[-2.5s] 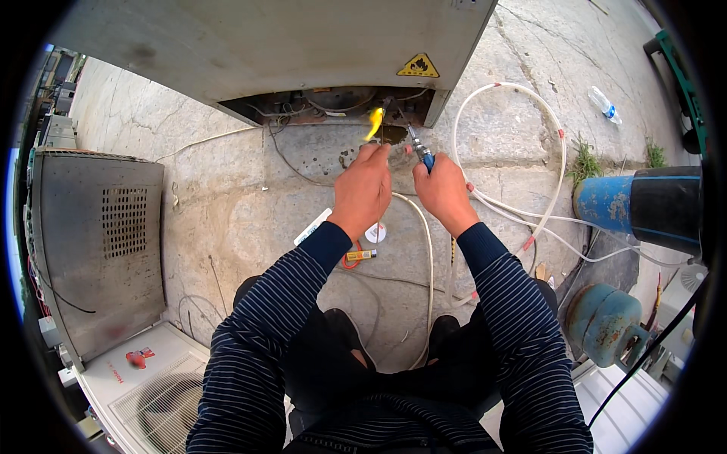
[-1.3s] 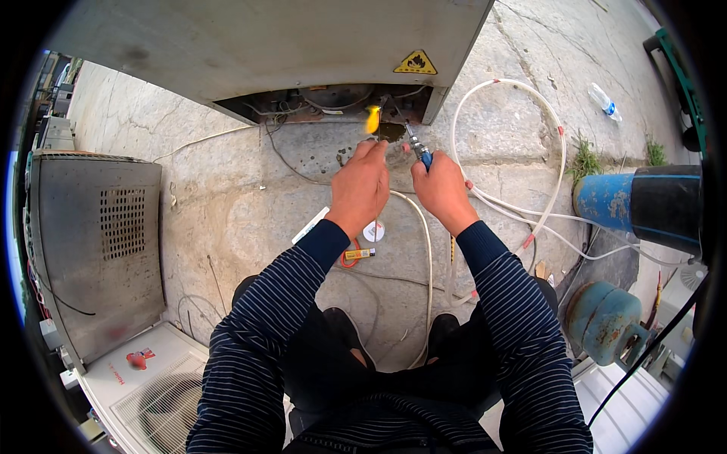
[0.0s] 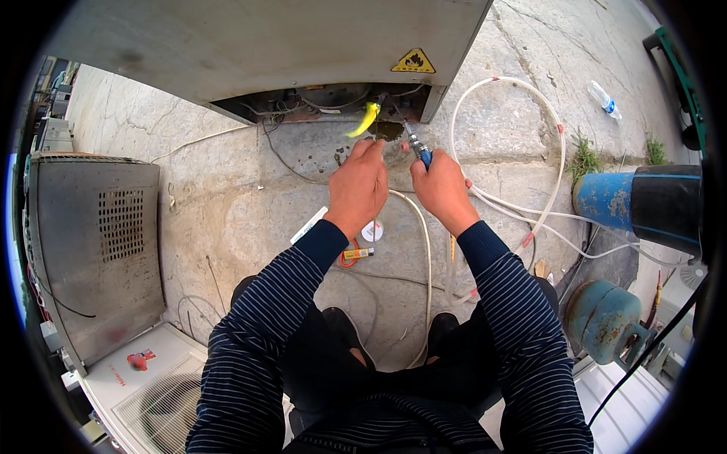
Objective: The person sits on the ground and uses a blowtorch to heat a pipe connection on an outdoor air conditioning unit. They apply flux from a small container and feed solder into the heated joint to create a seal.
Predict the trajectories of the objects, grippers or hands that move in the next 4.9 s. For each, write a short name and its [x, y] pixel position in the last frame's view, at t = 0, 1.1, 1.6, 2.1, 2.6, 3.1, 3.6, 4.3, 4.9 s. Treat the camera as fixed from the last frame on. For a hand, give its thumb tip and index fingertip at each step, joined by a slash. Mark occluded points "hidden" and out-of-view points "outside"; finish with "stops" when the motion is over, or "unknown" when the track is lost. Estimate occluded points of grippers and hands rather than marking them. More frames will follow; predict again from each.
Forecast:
blue-handled gas torch: [418, 146] [431, 128] [431, 129] [431, 130] [430, 130] [429, 130] [430, 130] [433, 129] [440, 128]
thin brazing rod: [376, 176] [357, 148] [346, 146] [343, 146] [342, 144] [342, 144] [341, 144] [292, 239] [312, 251]
left hand: [381, 165]/[381, 142] [367, 139]/[369, 126] [361, 132]/[365, 118] [361, 128]/[366, 115] [362, 126]/[368, 114] [361, 126]/[367, 115] [362, 126]/[368, 116] [324, 238]/[339, 239] [337, 235]/[351, 231]
right hand: [421, 163]/[431, 168] [436, 144]/[448, 149] [436, 144]/[447, 150] [436, 144]/[447, 151] [436, 145]/[446, 151] [435, 146]/[446, 151] [436, 146]/[446, 152] [439, 145]/[449, 153] [444, 145]/[455, 151]

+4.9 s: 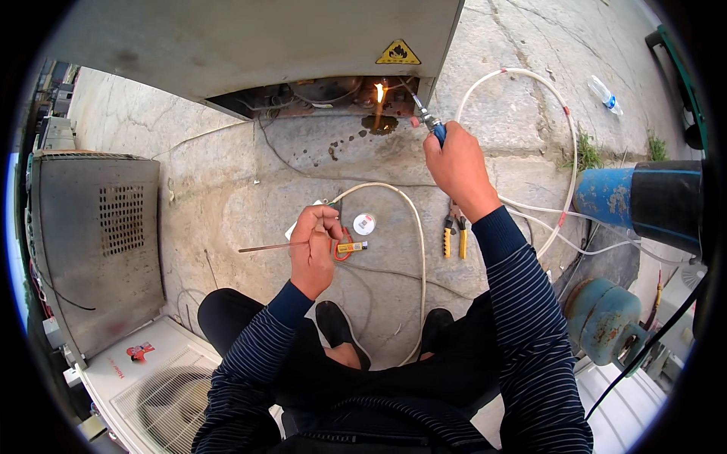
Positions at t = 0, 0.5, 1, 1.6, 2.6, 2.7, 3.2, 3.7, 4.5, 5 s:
blue-handled gas torch: [431, 120] [427, 124] [409, 140] [391, 157] [377, 157] [375, 157] [370, 159] [368, 160] [367, 162] [418, 151]
thin brazing rod: [301, 243] [359, 224] [349, 180] [353, 163] [342, 188] [331, 153] [326, 135] [327, 148] [340, 166] [380, 222]
yellow and white flux bottle: [365, 224] [364, 223] [350, 184] [373, 183] [363, 190] [361, 187] [362, 187] [360, 190] [362, 194] [380, 224]
white flux bottle cap: [363, 224] [364, 224] [322, 194] [341, 192] [328, 192] [325, 187] [333, 187] [327, 190] [330, 196] [364, 229]
left hand: [326, 227]/[340, 223] [369, 239]/[358, 209] [341, 207]/[319, 176] [360, 208]/[336, 170] [354, 198]/[332, 176] [350, 191]/[329, 174] [345, 208]/[319, 163] [337, 204]/[315, 169] [356, 212]/[330, 173] [375, 238]/[364, 211]
right hand: [435, 137]/[446, 144] [431, 141]/[441, 146] [403, 154]/[417, 170] [392, 148]/[381, 177] [374, 159]/[368, 182] [373, 158]/[366, 179] [370, 159]/[362, 183] [370, 160]/[361, 186] [368, 160]/[359, 190] [415, 148]/[404, 167]

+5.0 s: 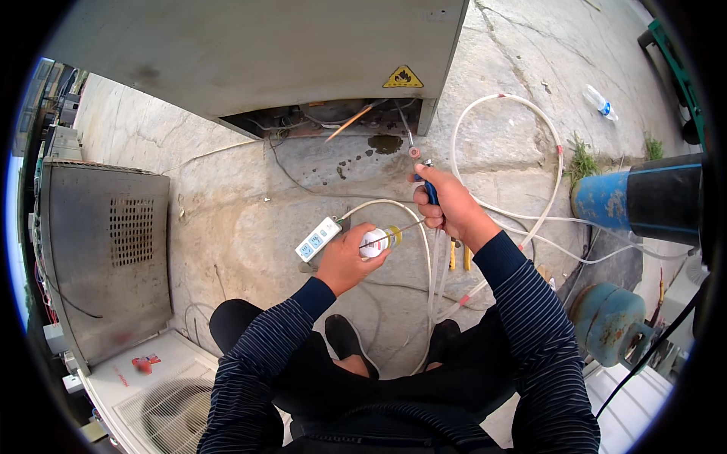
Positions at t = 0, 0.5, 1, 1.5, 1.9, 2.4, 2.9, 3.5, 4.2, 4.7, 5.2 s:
blue-handled gas torch: [421, 168] [429, 166] [431, 163] [428, 164] [420, 172] [415, 171] [411, 171] [431, 152] [427, 143] stops
thin brazing rod: [387, 236] [376, 228] [345, 235] [281, 207] [255, 182] [256, 175] [264, 170] [332, 242] [352, 246] stops
white flux bottle cap: [373, 243] [373, 233] [376, 255] [404, 252] stops
left hand: [383, 252]/[372, 225] [383, 245]/[369, 220] [377, 271]/[372, 244] [300, 202]/[305, 190] [272, 168]/[278, 158] [276, 161]/[281, 151] [274, 161]/[280, 152] [345, 243]/[352, 237] [369, 242]/[373, 237] stops
right hand: [418, 165]/[409, 183] [428, 166]/[418, 179] [433, 164]/[422, 177] [430, 169]/[420, 180] [415, 186]/[417, 194] [409, 186]/[416, 195] [406, 186]/[413, 195] [428, 166]/[434, 173] [428, 157]/[440, 163] stops

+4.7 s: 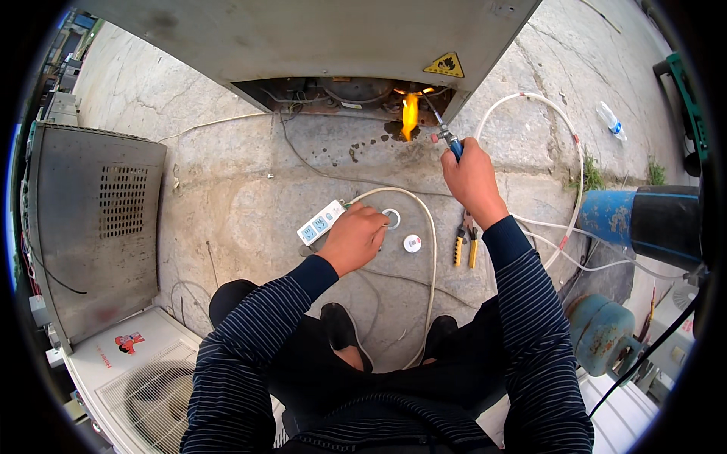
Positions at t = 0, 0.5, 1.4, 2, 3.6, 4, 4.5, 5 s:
thin brazing rod: [361, 232] [361, 232] [359, 233] [355, 236] [341, 119] stops
left hand: [382, 230]/[386, 224] [381, 231]/[385, 225] [380, 234]/[385, 228] [377, 237]/[382, 231] [355, 116]/[358, 108] stops

